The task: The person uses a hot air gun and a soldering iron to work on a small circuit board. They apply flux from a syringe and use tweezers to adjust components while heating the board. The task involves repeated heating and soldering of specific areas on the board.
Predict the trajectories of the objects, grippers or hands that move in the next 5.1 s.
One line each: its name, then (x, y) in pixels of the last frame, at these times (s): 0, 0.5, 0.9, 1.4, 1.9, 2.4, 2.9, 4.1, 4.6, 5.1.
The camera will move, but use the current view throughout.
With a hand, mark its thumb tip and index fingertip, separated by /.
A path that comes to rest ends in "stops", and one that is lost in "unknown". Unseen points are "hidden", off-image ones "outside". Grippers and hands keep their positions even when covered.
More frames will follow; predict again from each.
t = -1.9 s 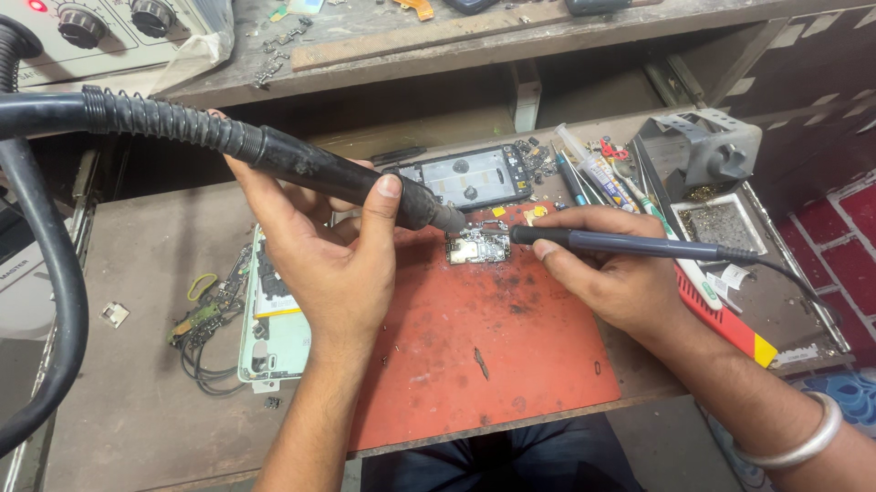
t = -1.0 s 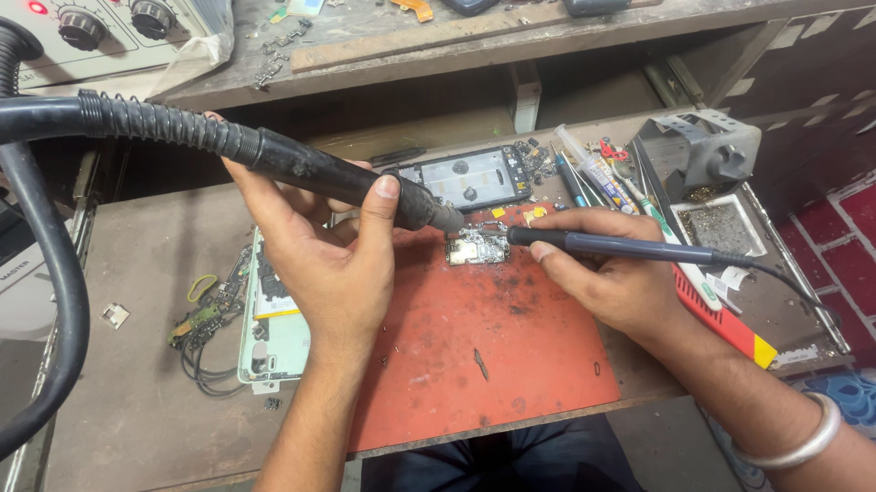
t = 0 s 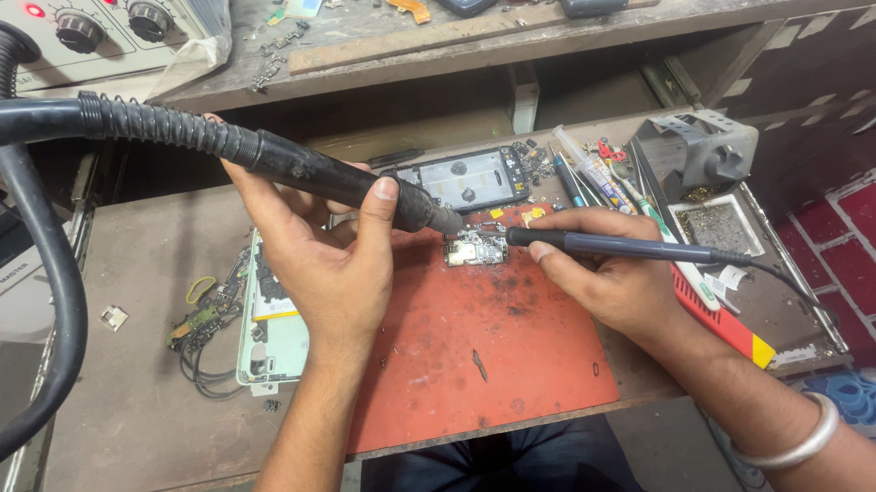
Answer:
black hot air gun: (316, 172) (305, 171) (311, 173) (317, 173) (320, 174) (316, 173) (315, 175) (496, 98) (556, 100) (522, 98)
blue soldering iron: (619, 246) (619, 246) (617, 246) (618, 247) (618, 247) (621, 247) (621, 247) outside (811, 175) (804, 189)
left hand: (381, 186)/(221, 139) (372, 182)/(206, 138) (379, 185)/(215, 139) (384, 186)/(213, 139) (383, 188)/(217, 135) (380, 185)/(212, 133) (385, 183)/(209, 136) (601, 117)/(380, 48) (645, 123)/(438, 36) (614, 122)/(410, 39)
right hand: (540, 251)/(538, 232) (539, 251)/(537, 231) (538, 252)/(534, 232) (538, 251)/(536, 232) (539, 253)/(534, 232) (540, 251)/(537, 234) (545, 247)/(539, 230) (856, 115)/(858, 127) (795, 152)/(814, 152) (754, 200)/(787, 224)

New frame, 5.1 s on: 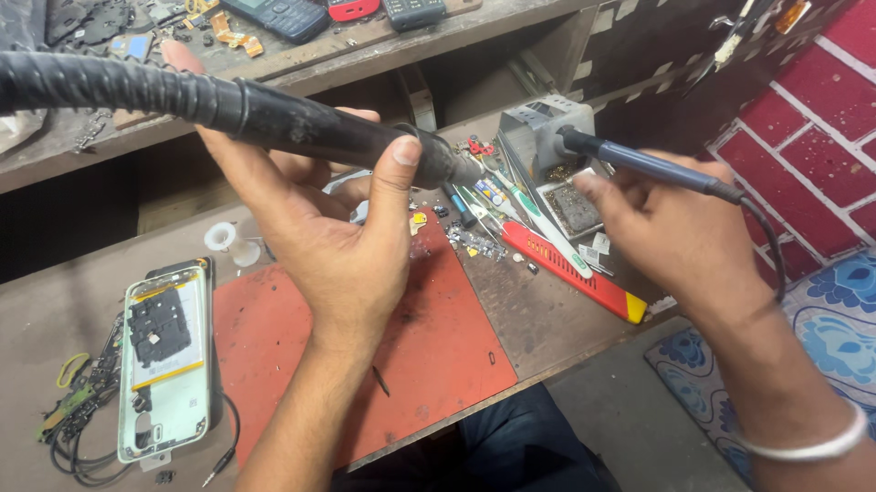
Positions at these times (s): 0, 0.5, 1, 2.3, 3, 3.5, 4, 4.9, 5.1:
black hot air gun: (315, 131) (214, 150) (145, 194) (131, 243) (88, 267) (100, 264) stops
flux syringe: (474, 178) (455, 163) (451, 134) (438, 187) (435, 191) (435, 197) (433, 198) (430, 193) (424, 196)
left hand: (403, 141)/(189, 91) (316, 155)/(72, 121) (239, 199)/outside (209, 240)/outside (181, 253)/outside (191, 246)/outside (183, 247)/outside (185, 248)/outside (187, 250)/outside
right hand: (579, 185)/(611, 201) (483, 177)/(490, 166) (448, 168)/(450, 100) (401, 207)/(435, 142) (397, 214)/(427, 144) (397, 219)/(427, 148) (394, 223)/(419, 148) (389, 219)/(418, 148) (386, 218)/(414, 149)

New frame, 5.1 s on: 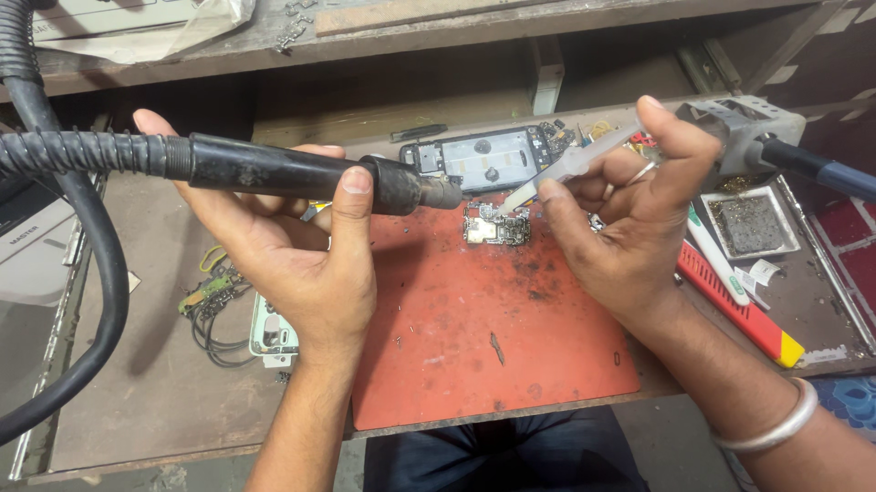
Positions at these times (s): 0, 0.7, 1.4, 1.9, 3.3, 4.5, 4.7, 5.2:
flux syringe: (565, 168) (556, 166) (549, 169) (549, 171) (550, 178) (539, 188) (539, 189) (548, 191)
right hand: (552, 185)/(640, 111) (542, 191)/(623, 126) (531, 194)/(612, 128) (534, 197)/(614, 130) (533, 203)/(609, 137) (523, 214)/(595, 142) (523, 215)/(595, 142) (534, 217)/(609, 138)

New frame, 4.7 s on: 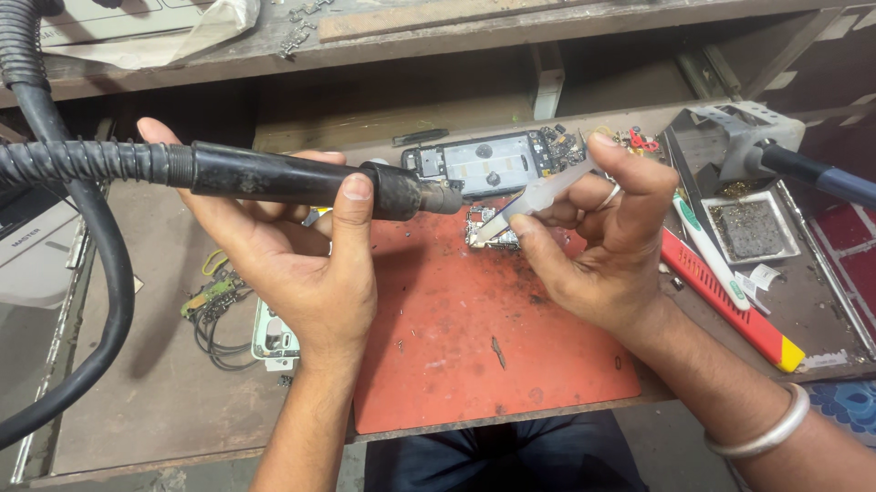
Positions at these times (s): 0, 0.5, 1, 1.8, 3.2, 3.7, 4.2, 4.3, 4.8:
black hot air gun: (275, 178) (277, 177) (280, 177) (295, 178) (297, 176) (289, 179) (290, 180) (294, 181) (319, 180)
flux syringe: (539, 194) (548, 196) (557, 195) (695, 101) hidden hidden hidden hidden (645, 166)
metal tweezers: hidden hidden hidden hidden (613, 170) (613, 172) (590, 178) (590, 180) (572, 194)
left hand: (358, 180)/(162, 150) (360, 180)/(164, 150) (361, 179)/(165, 150) (372, 184)/(184, 148) (373, 182)/(185, 145) (368, 180)/(175, 146) (370, 179)/(178, 142) (371, 181)/(183, 142) (384, 192)/(218, 142)
right hand: (524, 220)/(595, 148) (534, 222)/(609, 144) (541, 219)/(620, 147) (693, 126)/(745, 53) (642, 178)/(632, 144) (604, 182)/(598, 160) (607, 178)/(613, 144) (605, 180)/(611, 144) (564, 206)/(563, 187)

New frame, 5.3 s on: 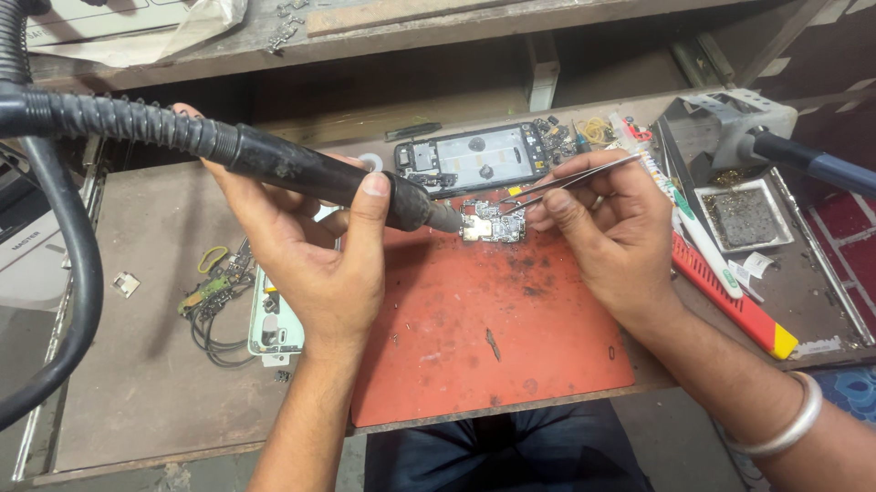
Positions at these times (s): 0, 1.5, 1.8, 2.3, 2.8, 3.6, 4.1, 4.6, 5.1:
left hand: (376, 180)/(198, 131) (391, 175)/(205, 121) (389, 182)/(205, 123) (386, 183)/(209, 124) (386, 182)/(208, 121) (382, 173)/(204, 113) (379, 177)/(215, 126) (377, 176)/(211, 126) (369, 177)/(204, 128)

